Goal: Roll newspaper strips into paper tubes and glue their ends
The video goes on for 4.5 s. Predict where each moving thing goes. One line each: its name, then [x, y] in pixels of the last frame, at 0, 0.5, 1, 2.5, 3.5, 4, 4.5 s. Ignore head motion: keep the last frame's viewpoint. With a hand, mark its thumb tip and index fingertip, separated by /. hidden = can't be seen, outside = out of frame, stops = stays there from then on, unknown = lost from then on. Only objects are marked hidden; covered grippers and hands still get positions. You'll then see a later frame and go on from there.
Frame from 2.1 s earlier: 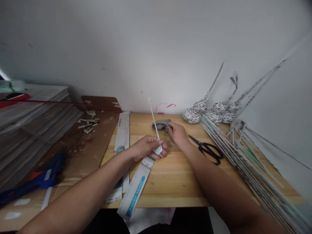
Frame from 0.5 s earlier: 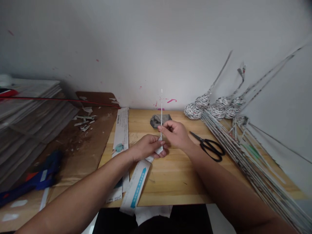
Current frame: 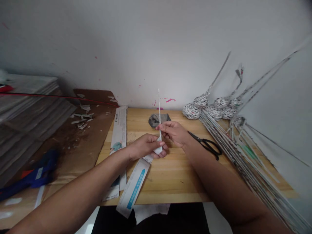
partly rolled newspaper tube: [160, 138] [160, 137] [161, 137] [162, 138] [163, 140] [164, 141] [165, 143]
left hand: [167, 143]/[168, 149] [167, 140]/[166, 144] [167, 140]/[165, 145] [166, 143]/[168, 147] [168, 146]/[168, 150] [169, 148]/[167, 155] [169, 150]/[168, 158]
right hand: [159, 126]/[157, 129] [158, 123]/[160, 128] [158, 123]/[162, 127] [160, 124]/[163, 129] [162, 122]/[164, 127] [166, 118]/[162, 123] [167, 117]/[164, 123]

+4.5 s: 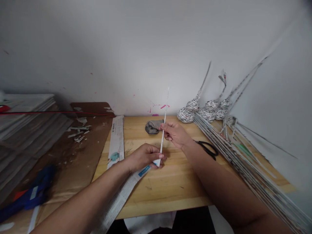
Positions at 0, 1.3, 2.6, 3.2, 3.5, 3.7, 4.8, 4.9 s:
partly rolled newspaper tube: [161, 150] [160, 150] [160, 149] [160, 148] [155, 141] [151, 138] [147, 134] [147, 134]
left hand: [166, 155]/[165, 164] [165, 156]/[168, 160] [166, 155]/[167, 159] [166, 154]/[167, 160] [161, 144]/[164, 146] [153, 134]/[157, 135] [148, 129]/[152, 129] [148, 129]/[152, 130]
right hand: [161, 124]/[159, 129] [158, 131]/[160, 134] [155, 137]/[159, 139] [156, 134]/[155, 137] [157, 126]/[155, 131] [152, 131]/[153, 132] [150, 135]/[152, 134] [149, 135]/[152, 135]

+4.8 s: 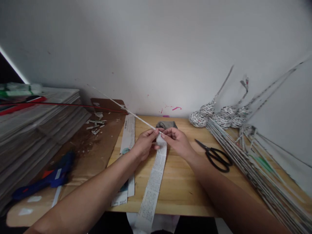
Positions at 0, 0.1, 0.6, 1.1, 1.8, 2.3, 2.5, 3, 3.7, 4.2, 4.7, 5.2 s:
left hand: [161, 129]/[164, 130] [161, 129]/[163, 130] [162, 131]/[163, 133] [163, 133]/[161, 136] [163, 134]/[159, 137] [160, 134]/[158, 136] [160, 133]/[157, 136] [158, 131]/[158, 134] [160, 130]/[158, 133] [160, 131]/[158, 135] [161, 133]/[157, 137] [161, 135]/[159, 137]
right hand: [161, 135]/[163, 135] [161, 136]/[163, 135] [162, 134]/[163, 135] [161, 135]/[160, 133] [162, 136]/[159, 133] [162, 138]/[156, 134] [162, 139]/[154, 133] [163, 140]/[154, 134] [159, 137]/[160, 137] [160, 136]/[162, 138] [158, 137]/[162, 142] [158, 139]/[160, 142]

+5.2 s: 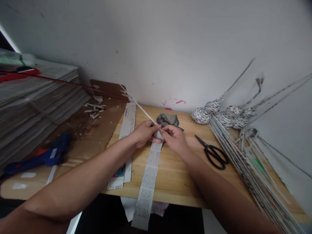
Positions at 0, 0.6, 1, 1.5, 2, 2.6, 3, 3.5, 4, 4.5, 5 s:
partly rolled newspaper tube: [158, 131] [159, 126] [162, 130] [170, 131] [173, 132] [173, 130] [172, 127] [175, 122] [169, 125] [163, 122] [162, 125]
left hand: [163, 127]/[161, 128] [166, 126]/[161, 125] [172, 140]/[168, 140] [177, 148]/[175, 147] [178, 149]/[179, 150] [175, 143]/[174, 148] [171, 137]/[167, 140] [147, 107]/[143, 93] [169, 128]/[169, 125] [162, 121]/[161, 120] [162, 122]/[161, 120]
right hand: [160, 130]/[160, 134] [161, 130]/[159, 131] [169, 126]/[161, 124] [171, 137]/[165, 135] [172, 135]/[169, 135] [170, 135]/[171, 132] [167, 132]/[170, 128] [176, 117]/[181, 119] [170, 121]/[175, 123] [163, 125]/[165, 128] [165, 128]/[165, 125]

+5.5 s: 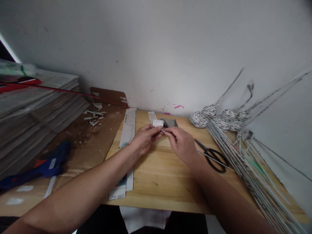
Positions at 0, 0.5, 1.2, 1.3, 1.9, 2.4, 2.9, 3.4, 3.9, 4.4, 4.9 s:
right hand: [167, 133]/[163, 131] [166, 135]/[163, 134] [165, 136]/[163, 139] [163, 137]/[162, 135] [165, 136]/[164, 139] [164, 137]/[162, 137] [163, 137]/[162, 139] [162, 138]/[162, 140] [163, 136]/[162, 144] [163, 137]/[162, 140] [165, 137]/[164, 143]

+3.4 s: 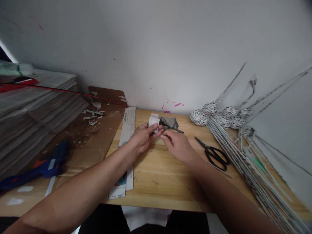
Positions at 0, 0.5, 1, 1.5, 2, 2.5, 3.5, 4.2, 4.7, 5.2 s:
left hand: [158, 125]/[158, 124] [157, 124]/[158, 124] [157, 125]/[158, 124] [159, 126]/[159, 124] [161, 128]/[161, 126] [161, 126]/[161, 118] [163, 134]/[160, 126] [160, 136]/[158, 131] [158, 136]/[157, 130] [156, 136]/[157, 130]
right hand: [162, 137]/[162, 139] [163, 135]/[162, 143] [163, 136]/[162, 139] [165, 135]/[164, 141] [163, 136]/[160, 136] [165, 133]/[166, 135] [164, 134]/[165, 134] [160, 135]/[161, 135] [156, 134]/[157, 133] [158, 136]/[158, 135]

